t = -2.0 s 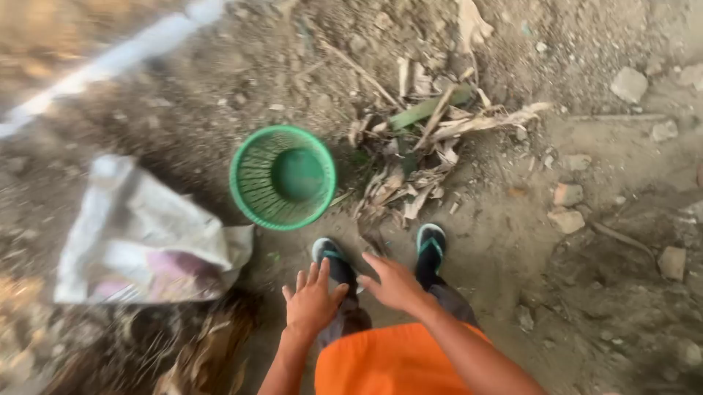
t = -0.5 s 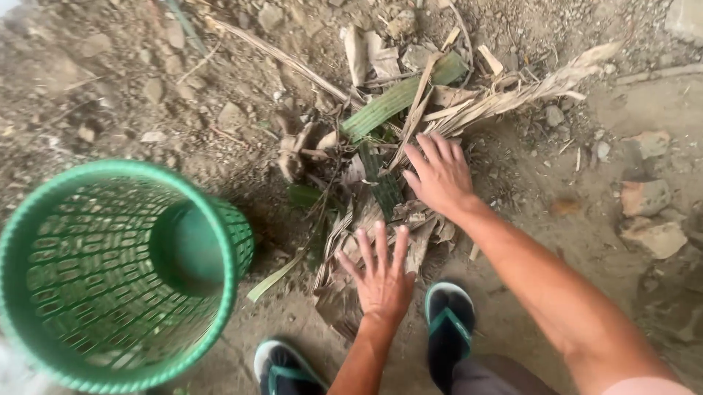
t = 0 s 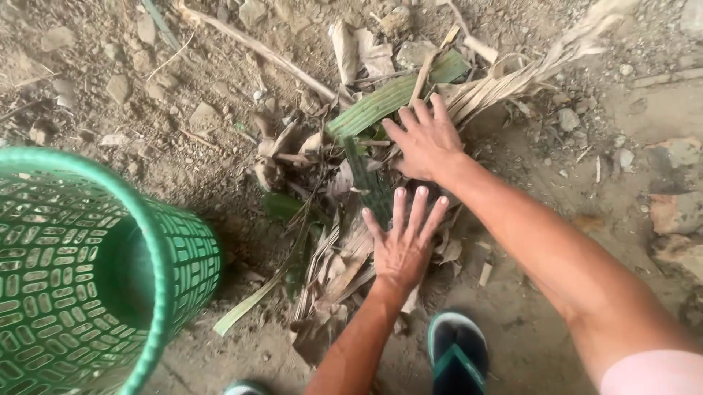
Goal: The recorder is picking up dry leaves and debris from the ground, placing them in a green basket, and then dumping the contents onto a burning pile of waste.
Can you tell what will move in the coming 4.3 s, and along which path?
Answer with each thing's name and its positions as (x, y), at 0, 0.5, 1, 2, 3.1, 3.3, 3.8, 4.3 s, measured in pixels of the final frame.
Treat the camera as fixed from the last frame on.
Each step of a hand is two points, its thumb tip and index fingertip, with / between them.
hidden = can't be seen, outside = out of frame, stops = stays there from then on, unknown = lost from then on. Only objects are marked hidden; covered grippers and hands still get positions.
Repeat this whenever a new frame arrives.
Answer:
broad green leaf with yellow streak: (393, 97) (393, 97) (393, 97) (429, 44) (17, 94) outside (130, 258) (130, 258)
dark green ribbed leaf: (366, 181) (366, 181) (366, 181) (375, 196) outside outside hidden hidden
long dry fibrous stalk: (478, 97) (513, 121) (419, 201) stops
left hand: (419, 240)/(442, 200) (417, 244)/(442, 200) (406, 203)/(344, 179) (354, 152)/(348, 166) unknown
right hand: (399, 165)/(388, 116) (405, 166)/(408, 138) (417, 104)/(386, 84) (448, 47)/(446, 48) unknown

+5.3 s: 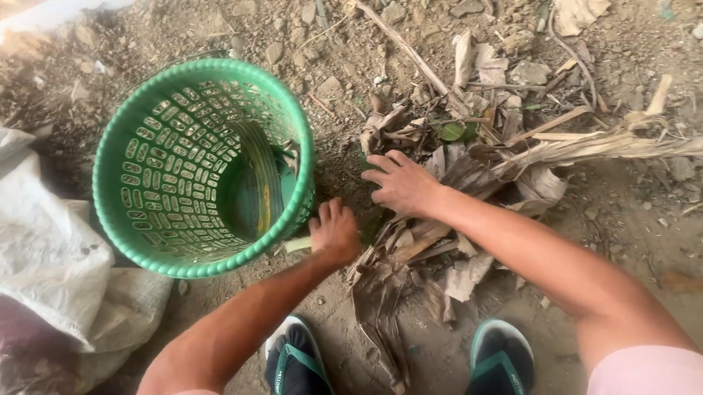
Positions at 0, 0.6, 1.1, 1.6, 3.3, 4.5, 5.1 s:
long narrow pale green leaf: (308, 241) (389, 142) (205, 129) (249, 185) stops
wide dry brown leaf: (377, 307) (377, 307) (377, 307) (377, 307) (216, 49) (248, 153) (248, 153)
left hand: (350, 241)/(343, 211) (363, 197)/(354, 193) (188, 160)/(169, 141) (240, 221)/(228, 204) (163, 116)/(169, 101) (404, 251)/(389, 218) (375, 241)/(352, 204)

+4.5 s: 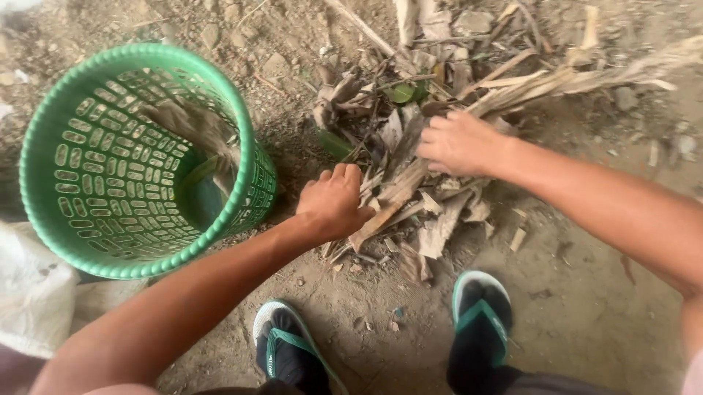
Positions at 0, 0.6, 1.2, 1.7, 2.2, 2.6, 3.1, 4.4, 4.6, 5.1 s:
small green leaf: (347, 189) (347, 189) (346, 184) (386, 164) (189, 188) (197, 204) (197, 204) (197, 204) (197, 204) hidden
sprig with green leaves: (335, 145) (335, 145) (335, 145) (335, 145) (335, 145) (335, 153) (336, 164) (379, 117) (383, 106) (352, 33)
left hand: (370, 212)/(352, 183) (345, 209)/(317, 177) (351, 207)/(336, 179) (371, 153)/(362, 125) outside (261, 122)/(231, 97) (342, 196)/(324, 183) (332, 174)/(329, 175) (323, 160)/(316, 160) (282, 136)/(260, 126)
right hand: (431, 169)/(426, 153) (379, 180)/(378, 173) (383, 201)/(381, 174) (390, 130)/(399, 126) (113, 129)/(99, 90) (279, 66)/(269, 45) (334, 156)/(337, 139) (399, 140)/(398, 131) (378, 161)/(374, 125) (341, 88)/(364, 98)

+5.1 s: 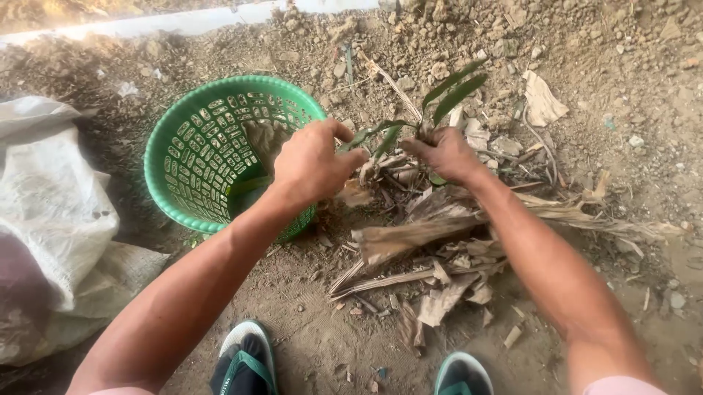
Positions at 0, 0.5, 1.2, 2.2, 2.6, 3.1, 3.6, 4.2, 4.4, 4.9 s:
green plastic basket: (235, 156) (235, 156) (235, 156) (235, 156) (235, 156) (235, 156) (235, 156) (235, 156) (249, 162) (241, 158)
sprig with green leaves: (426, 112) (351, 50) (218, 178) (218, 178) (218, 178) (218, 178) (218, 178) (218, 178) (218, 178) (195, 169)
thin brown twig: (494, 154) hidden hidden (440, 162) (448, 132) (419, 57) (297, 54) (291, 186) (291, 186) hidden
left hand: (362, 155)/(347, 146) (339, 141)/(286, 108) (356, 188)/(326, 170) (403, 194)/(385, 177) (424, 157)/(385, 100) (393, 76)/outside (293, 57)/(262, 41) (291, 237)/(260, 166) (290, 250)/(270, 184) (255, 222)/(264, 215)
right hand: (404, 146)/(415, 161) (349, 91)/(374, 89) (398, 141)/(402, 122) (452, 163)/(449, 161) (478, 125)/(477, 129) (457, 53)/(453, 54) (324, 45)/(321, 44) (323, 160)/(319, 139) (319, 202)/(306, 175) (313, 169)/(309, 173)

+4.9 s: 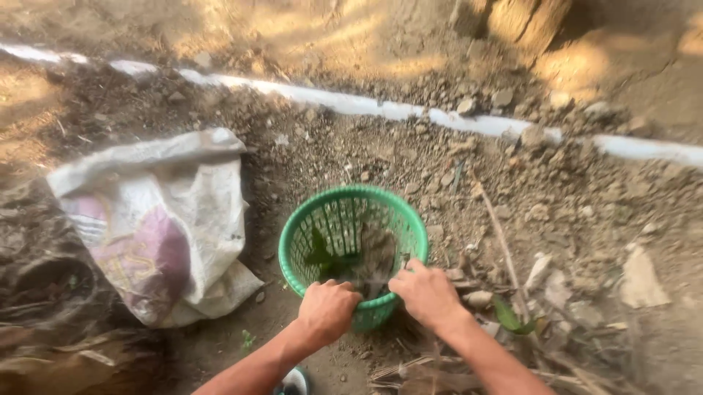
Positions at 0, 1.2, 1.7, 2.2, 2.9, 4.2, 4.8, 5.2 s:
green plastic basket: (354, 252) (443, 138) outside outside outside outside outside outside
wide dry brown leaf: (377, 252) (495, 181) (257, 32) outside outside outside outside outside
sprig with green leaves: (321, 251) (248, 135) outside outside outside outside outside outside
left hand: (348, 312)/(355, 307) outside (18, 97)/(88, 110) outside outside outside outside outside
right hand: (405, 289)/(401, 290) outside (164, 61)/(150, 62) outside outside outside outside outside

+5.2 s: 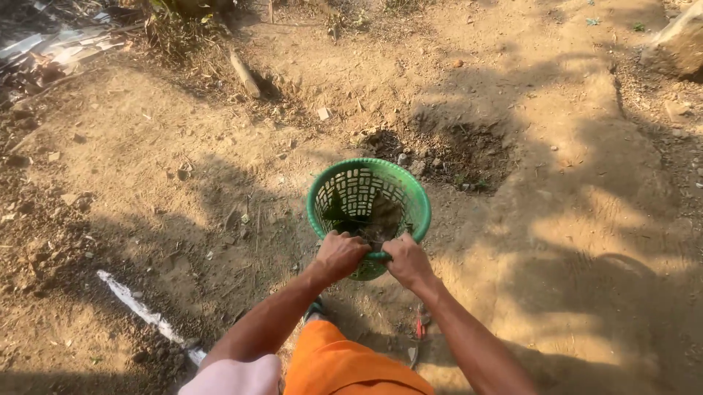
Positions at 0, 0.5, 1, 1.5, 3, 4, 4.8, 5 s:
green plastic basket: (368, 213) (337, 131) (345, 58) (369, 12) outside outside outside outside
wide dry brown leaf: (383, 218) (351, 135) (359, 58) (380, 18) outside outside outside outside
sprig with green leaves: (334, 213) (308, 126) (321, 54) (348, 10) outside hidden hidden hidden
left hand: (357, 255)/(363, 253) (328, 171)/(332, 170) (343, 86)/(348, 86) (363, 36)/(366, 36) outside outside outside outside
right hand: (381, 254)/(387, 256) (351, 167)/(351, 166) (368, 87)/(366, 82) (383, 37)/(383, 37) outside outside outside outside

